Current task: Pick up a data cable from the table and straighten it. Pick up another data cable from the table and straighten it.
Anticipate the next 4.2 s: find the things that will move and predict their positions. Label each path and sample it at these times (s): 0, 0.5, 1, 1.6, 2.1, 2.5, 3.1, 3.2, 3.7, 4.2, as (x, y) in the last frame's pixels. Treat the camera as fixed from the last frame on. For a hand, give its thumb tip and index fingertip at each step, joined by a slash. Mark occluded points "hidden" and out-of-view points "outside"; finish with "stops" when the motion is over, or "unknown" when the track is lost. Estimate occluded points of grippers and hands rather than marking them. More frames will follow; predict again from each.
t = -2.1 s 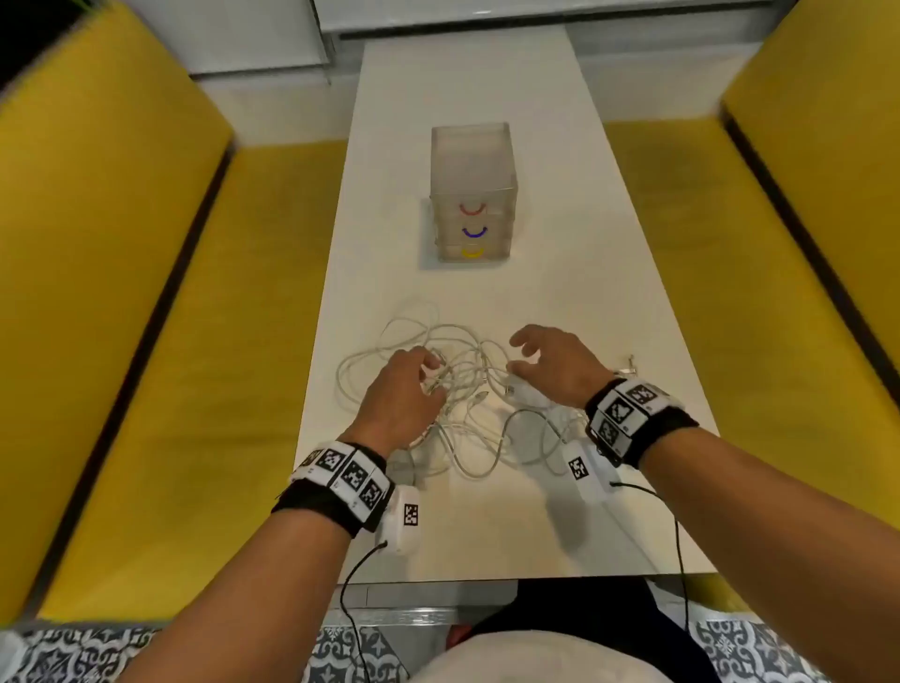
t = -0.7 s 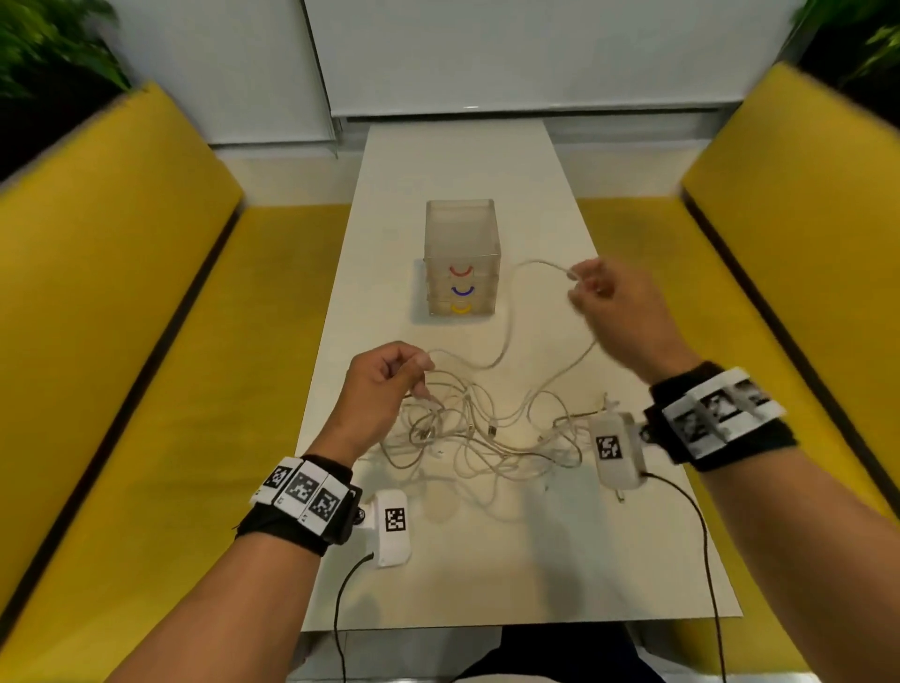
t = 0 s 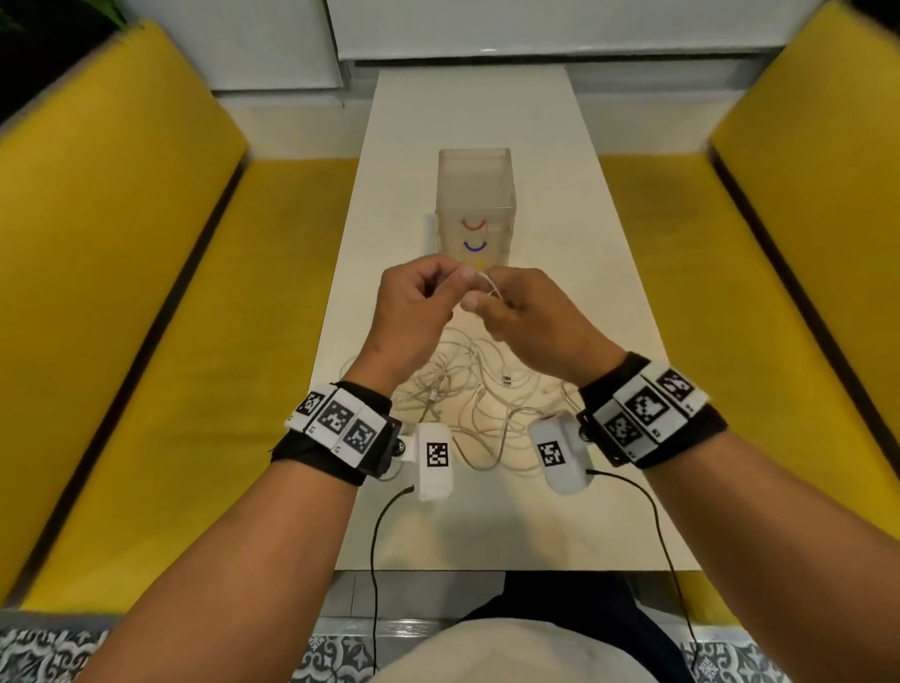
white data cable: (492, 286) (563, 171) (512, 250) (485, 166) (489, 308) (496, 315) (500, 313) (504, 315) hidden hidden
grey braided data cable: (510, 419) (510, 419) (510, 419) (510, 419) (510, 419) (496, 434) (476, 455) (482, 451) (465, 343) (451, 359)
left hand: (469, 269)/(475, 283) (403, 260)/(414, 273) (285, 176)/(284, 196) (344, 221)/(334, 221) (347, 253)/(365, 257) (362, 260)/(402, 279) (365, 277)/(381, 291) (363, 268)/(381, 282) (416, 242)/(443, 255) (436, 256)/(454, 269)
right hand: (465, 293)/(473, 311) (594, 165)/(578, 195) (643, 260)/(622, 325) (613, 230)/(601, 225) (544, 371)/(568, 329) (443, 424)/(418, 402) (453, 386)/(437, 379) (459, 366)/(451, 358) (483, 241)/(497, 210) (470, 252)/(482, 244)

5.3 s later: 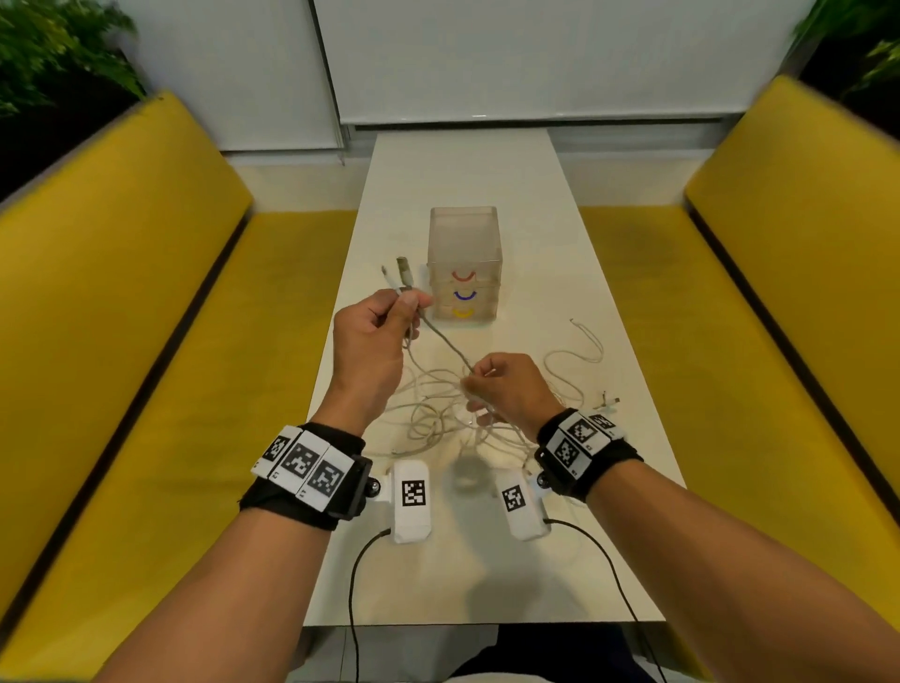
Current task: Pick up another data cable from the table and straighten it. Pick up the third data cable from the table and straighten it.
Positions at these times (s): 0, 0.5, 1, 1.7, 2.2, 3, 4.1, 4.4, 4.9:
grey braided data cable: (471, 373) (492, 386) (491, 414) (500, 354) (500, 342) (479, 342) (525, 303) (524, 306) (512, 343)
left hand: (407, 292)/(430, 300) (373, 262)/(396, 280) (508, 330)/(493, 334) (408, 245)/(410, 257) (408, 251)/(403, 256) (456, 272)/(468, 295) (495, 319)/(454, 354) (495, 338)/(483, 356) (496, 360)/(480, 375)
right hand: (465, 383)/(472, 386) (501, 370)/(502, 408) (490, 331)/(486, 353) (530, 414)/(531, 425) (521, 376)/(510, 401) (488, 378)/(486, 396) (497, 355)/(492, 375) (482, 365)/(490, 390) (489, 396)/(487, 387)

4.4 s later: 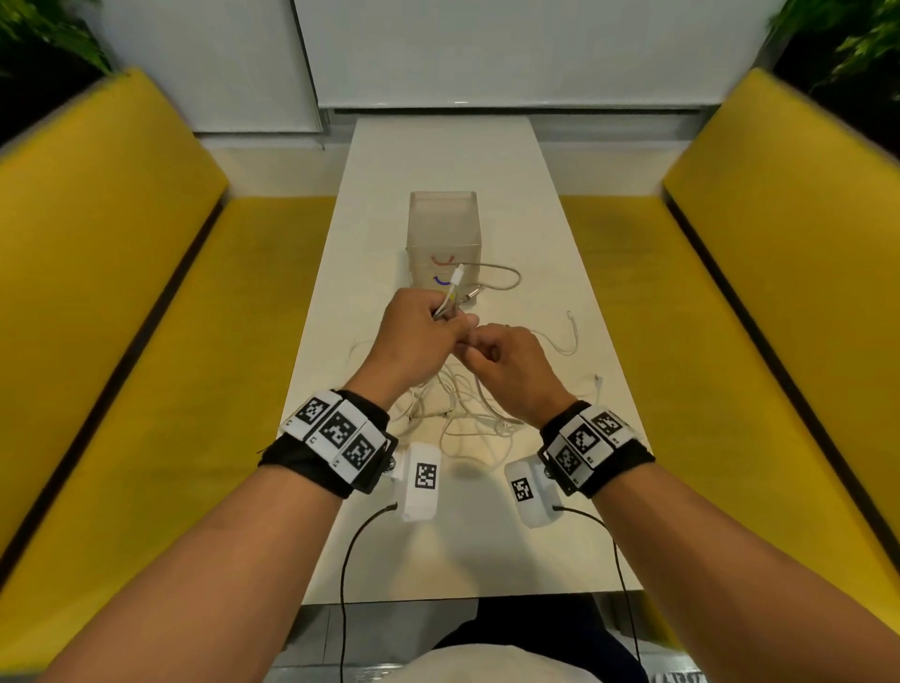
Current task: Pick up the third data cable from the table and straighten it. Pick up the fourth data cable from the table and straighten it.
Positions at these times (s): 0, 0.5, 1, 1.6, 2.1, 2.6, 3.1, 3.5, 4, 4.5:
grey braided data cable: (499, 286) (488, 323) (466, 338) (480, 294) (465, 354) (463, 343) (435, 364) (451, 371) (454, 384) (442, 341)
white data cable: hidden hidden hidden hidden hidden (438, 447) (448, 409) (437, 387) (453, 410) (485, 377)
left hand: (471, 318)/(459, 336) (472, 340)/(456, 355) (484, 324)/(458, 340) (338, 253)/(325, 276) (322, 293)/(324, 319) (307, 292)/(307, 321) (301, 280)/(307, 309) (380, 260)/(404, 272) (353, 234)/(381, 262) (178, 192)/(225, 215)
right hand: (458, 345)/(466, 369) (466, 376)/(463, 366) (463, 345)/(459, 344) (625, 252)/(617, 250) (432, 425)/(416, 418) (426, 428)/(413, 413) (434, 343)/(433, 349) (423, 271)/(411, 259) (411, 313)/(414, 318) (511, 398)/(506, 413)

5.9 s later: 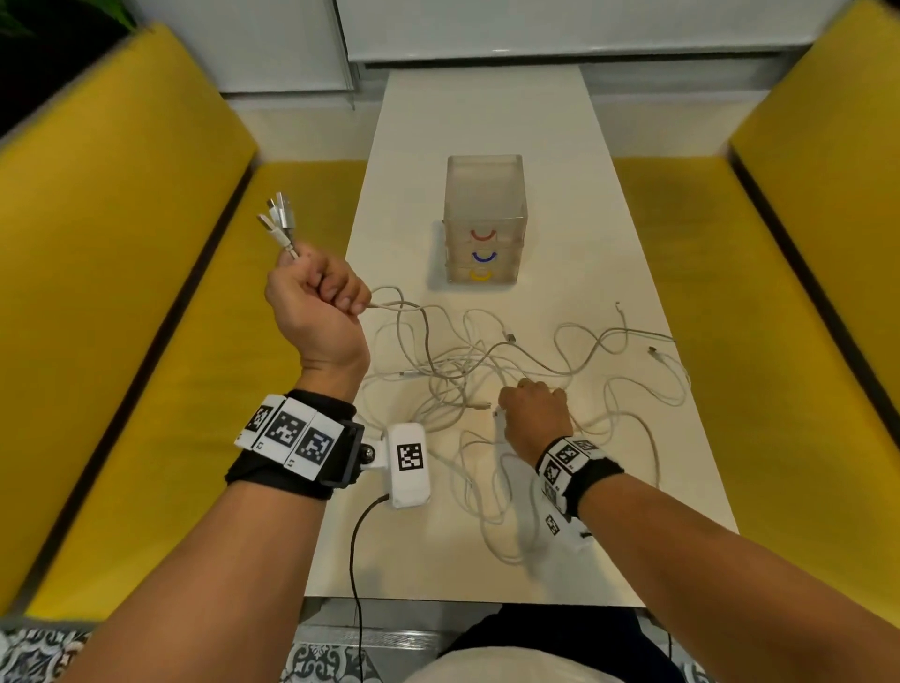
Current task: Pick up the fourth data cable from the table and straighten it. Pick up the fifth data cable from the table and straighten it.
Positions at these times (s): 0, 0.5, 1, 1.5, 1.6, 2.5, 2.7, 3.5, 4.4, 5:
grey braided data cable: (471, 369) (455, 378) (458, 370) (463, 398) (465, 395) (490, 370) (478, 387) (451, 368) (461, 429) (459, 416)
white data cable: (506, 451) (511, 421) (480, 387) (488, 407) (493, 404) (520, 379) (537, 327) (517, 332) hidden hidden
left hand: (315, 264)/(313, 284) (319, 243)/(328, 273) (428, 223)/(448, 244) (453, 244)/(463, 268) (440, 236)/(459, 264) (219, 139)/(274, 174) (267, 150)/(299, 192) (183, 171)/(236, 204) (391, 264)/(393, 303) (413, 289)/(412, 312)
right hand: (514, 412)/(507, 401) (491, 344)/(499, 341) (445, 257)/(444, 235) (468, 281)/(481, 250) (454, 274)/(476, 254) (566, 392)/(554, 409) (583, 316)/(556, 330) (591, 341)/(571, 351) (541, 324)/(531, 315) (516, 356)/(516, 358)

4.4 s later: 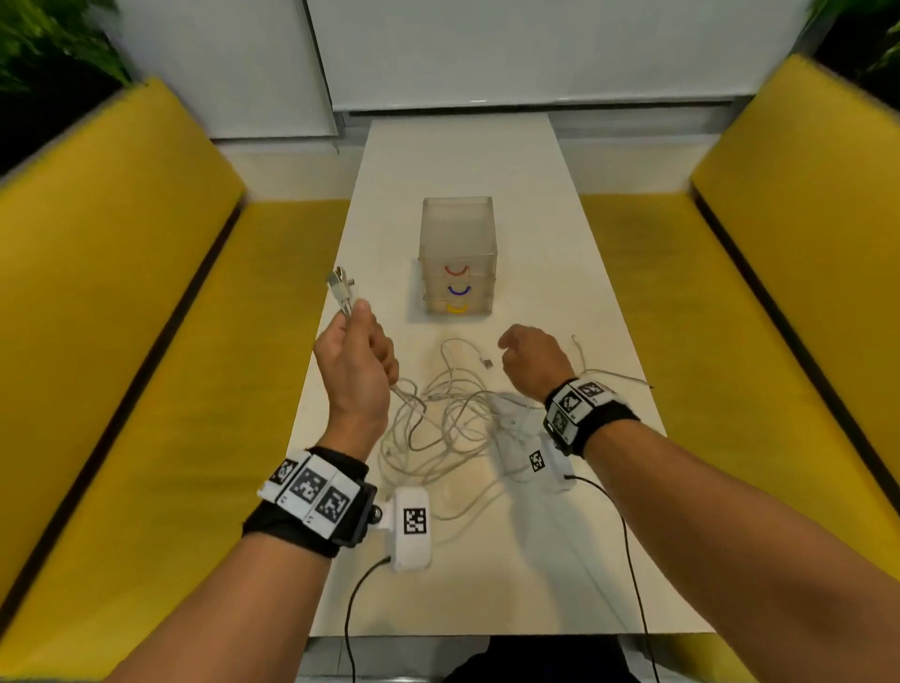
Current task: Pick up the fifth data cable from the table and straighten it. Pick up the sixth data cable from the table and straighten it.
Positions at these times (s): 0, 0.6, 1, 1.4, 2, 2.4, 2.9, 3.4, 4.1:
grey braided data cable: (429, 458) (428, 445) (428, 435) (419, 412) (423, 430) (446, 447) (418, 401) (398, 446) (408, 473)
white data cable: (453, 387) (456, 392) (437, 365) (438, 394) (447, 416) (459, 413) (492, 368) (474, 431) hidden
left hand: (361, 303)/(363, 339) (384, 325)/(382, 347) (374, 289)/(370, 317) (413, 227)/(419, 247) (411, 237)/(430, 259) (318, 202)/(345, 229) (92, 143)/(153, 174) (314, 253)/(314, 296) (352, 326)/(359, 351)
right hand: (512, 354)/(503, 346) (491, 385)/(492, 387) (513, 313)/(505, 310) (441, 217)/(430, 195) (440, 279)/(441, 229) (430, 331)/(440, 333) (527, 372)/(523, 389) (543, 416)/(518, 415) (504, 421)/(518, 418)

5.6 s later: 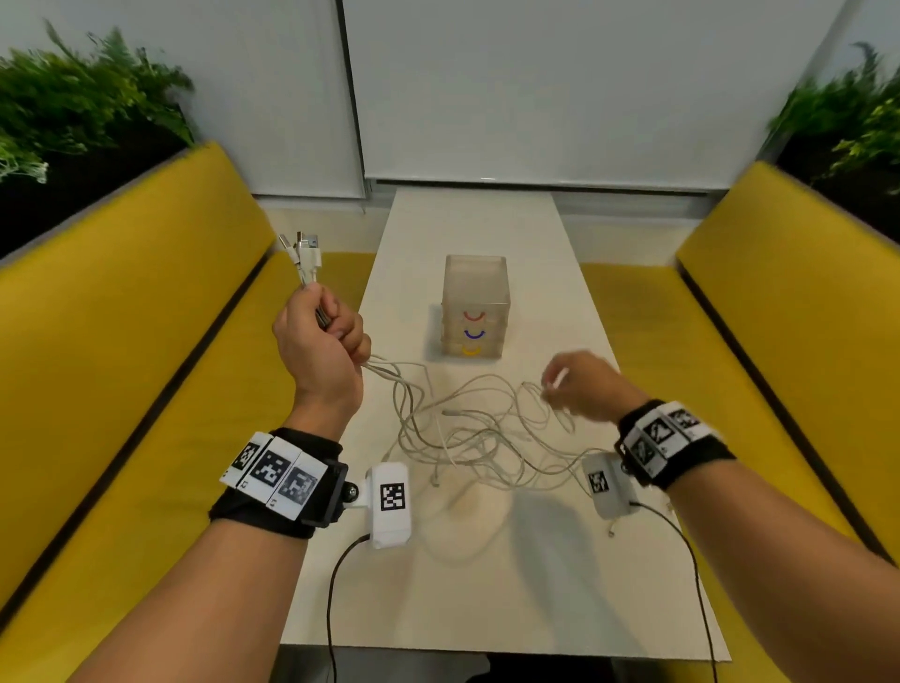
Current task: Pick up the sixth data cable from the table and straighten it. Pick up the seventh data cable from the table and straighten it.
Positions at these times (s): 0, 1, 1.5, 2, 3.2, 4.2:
grey braided data cable: (419, 444) (453, 457) (439, 452) (450, 422) (450, 415) (450, 469)
white data cable: (527, 401) (500, 420) (500, 420) hidden hidden hidden
white data cable: hidden (542, 482) (530, 464) (493, 401) (491, 357) (527, 437)
left hand: (324, 296)/(330, 319) (362, 321)/(365, 341) (344, 319)/(346, 338) (462, 295)/(465, 319) (286, 229)/(311, 249) (404, 290)/(395, 322)
right hand: (542, 390)/(544, 387) (595, 485)/(575, 486) (532, 504)/(517, 509) (469, 293)/(462, 296) (532, 384)/(529, 391) (593, 460)/(587, 462)

